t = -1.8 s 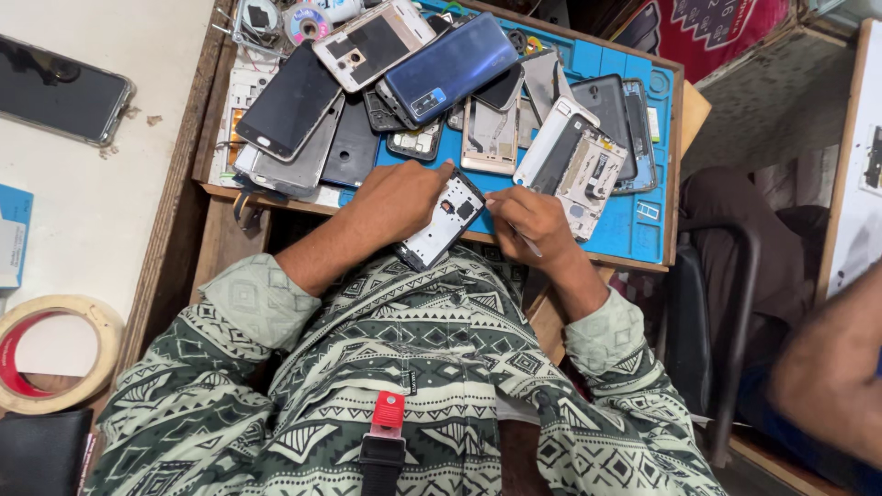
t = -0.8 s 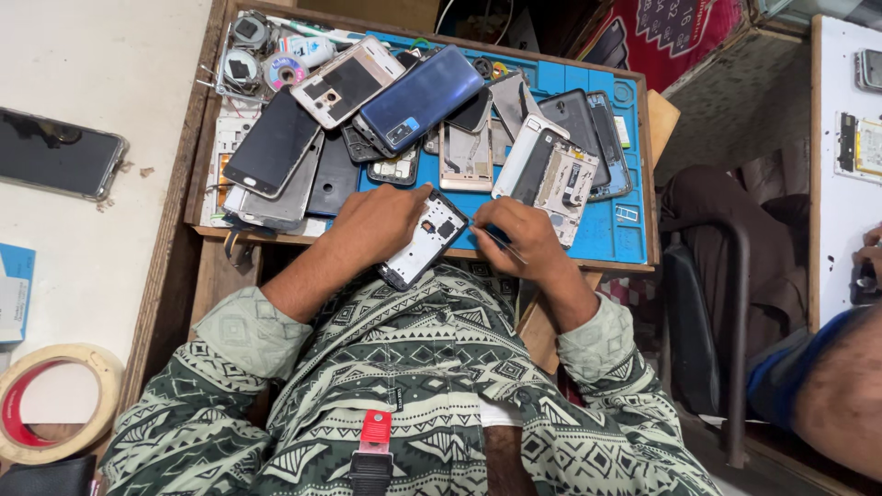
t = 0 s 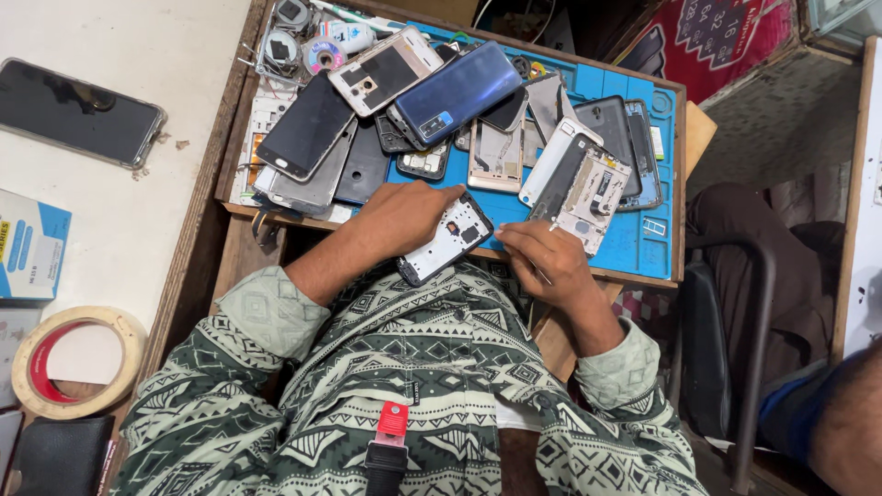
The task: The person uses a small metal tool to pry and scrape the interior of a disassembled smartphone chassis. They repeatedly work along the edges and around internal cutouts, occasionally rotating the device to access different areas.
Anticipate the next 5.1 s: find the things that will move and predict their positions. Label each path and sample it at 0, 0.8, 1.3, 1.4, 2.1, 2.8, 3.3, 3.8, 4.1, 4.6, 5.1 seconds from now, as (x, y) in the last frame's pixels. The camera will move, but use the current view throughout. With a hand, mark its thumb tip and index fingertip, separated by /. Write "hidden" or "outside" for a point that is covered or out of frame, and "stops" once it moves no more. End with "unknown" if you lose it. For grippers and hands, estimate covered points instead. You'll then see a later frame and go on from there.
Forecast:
white and black smartphone chassis: (444, 238) (440, 242) (437, 231) (439, 221) (434, 232) (440, 234) (443, 223) (441, 240) stops
thin metal tweezers: (531, 263) (519, 268) hidden hidden hidden hidden (523, 225) (515, 230) (516, 240) (530, 261) (525, 268)
left hand: (435, 211)/(457, 186) (435, 214)/(453, 195) (431, 198)/(455, 176) (432, 194)/(455, 172) (419, 200)/(447, 180) (436, 197)/(458, 182) (446, 190)/(455, 174) (445, 208)/(449, 196) (446, 206)/(448, 193) (443, 204)/(439, 195) (441, 211)/(441, 199)
right hand: (509, 245)/(500, 233) (516, 269)/(505, 252) (518, 240)/(496, 224) (512, 236)/(491, 221) (482, 241)/(477, 215) (491, 229)/(480, 209) (516, 210)/(507, 200) (512, 227)/(505, 218) (507, 235)/(501, 227) (515, 256)/(512, 249) (510, 263)/(506, 252)

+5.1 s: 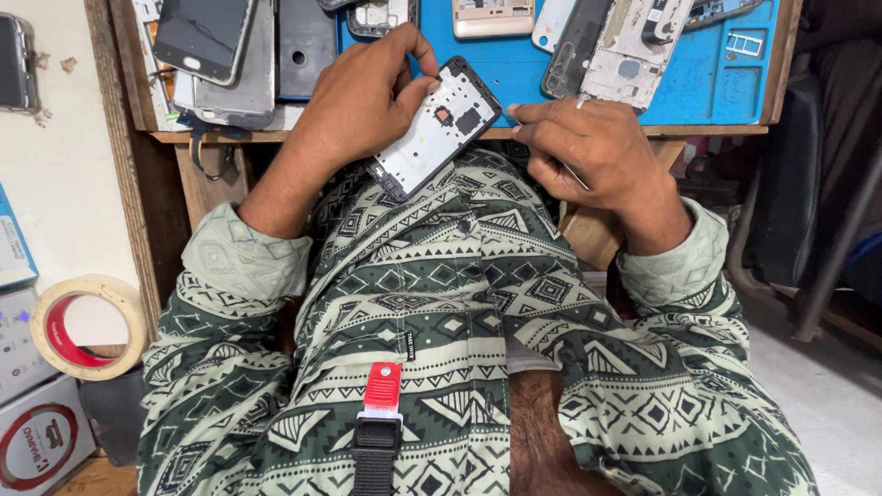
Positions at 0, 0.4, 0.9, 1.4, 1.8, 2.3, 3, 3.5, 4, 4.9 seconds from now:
thin metal tweezers: (554, 156) hidden hidden hidden (537, 142) (540, 139) (541, 138) (538, 139) (538, 137) (557, 157)
left hand: (429, 85)/(426, 66) (434, 80)/(429, 65) (430, 62)/(418, 44) (429, 56)/(416, 49) (418, 53)/(412, 42) (418, 51)/(407, 28) (435, 58)/(416, 54) (426, 53)/(421, 54) (450, 81)/(447, 45) (453, 90)/(444, 63)
right hand: (534, 149)/(525, 136) (527, 144)/(512, 127) (519, 121)/(500, 107) (522, 122)/(496, 106) (523, 124)/(499, 109) (524, 123)/(500, 107) (529, 126)/(503, 108) (527, 125)/(502, 108) (516, 114)/(500, 99) (537, 138)/(532, 134)

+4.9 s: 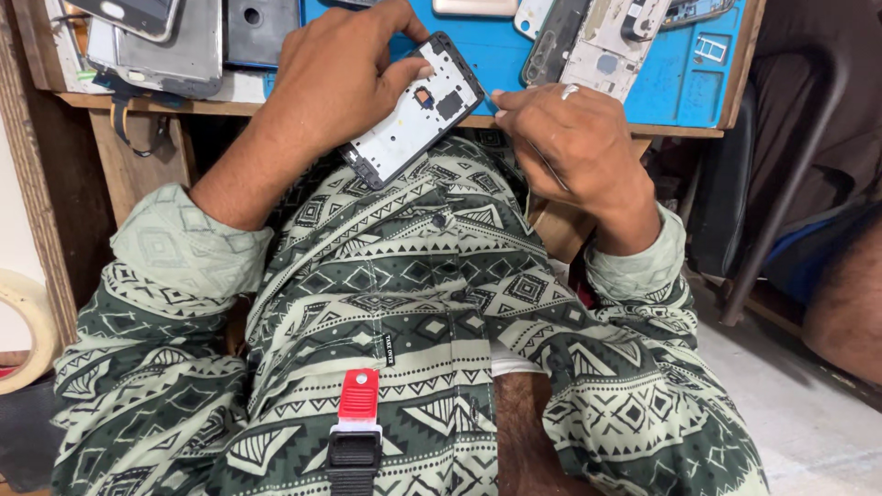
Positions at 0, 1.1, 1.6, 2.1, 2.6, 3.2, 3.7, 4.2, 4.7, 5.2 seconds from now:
thin metal tweezers: (536, 152) (522, 154) (519, 135) (520, 143) (516, 131) (516, 147) (518, 147) (521, 148) (514, 135) (512, 133)
right hand: (515, 130)/(512, 126) (498, 126)/(496, 122) (490, 103)/(487, 101) (493, 113)/(494, 118) (489, 99)/(483, 99) (490, 106)/(488, 115) (501, 108)/(495, 119) (498, 104)/(496, 120) (493, 100)/(491, 106) (490, 94)/(485, 98)

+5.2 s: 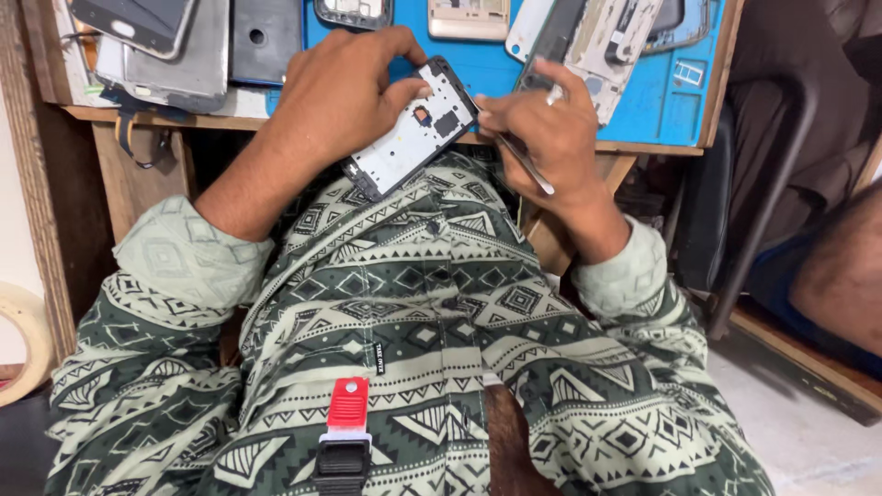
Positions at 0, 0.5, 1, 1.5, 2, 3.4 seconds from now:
white and black smartphone chassis: (409, 128) (410, 128) (419, 106) (437, 91) (429, 94) (420, 79)
thin metal tweezers: (513, 149) (502, 114) (562, 93) (538, 73) (523, 76) (510, 67)
left hand: (423, 87)/(418, 57) (424, 90)/(417, 61) (423, 60)/(426, 4) (418, 15)/outside (414, 6)/outside (394, 2)/outside
right hand: (492, 113)/(488, 116) (469, 87)/(472, 84) (516, 57)/(504, 38) (464, 56)/(450, 47) (454, 61)/(447, 51) (441, 54)/(431, 46)

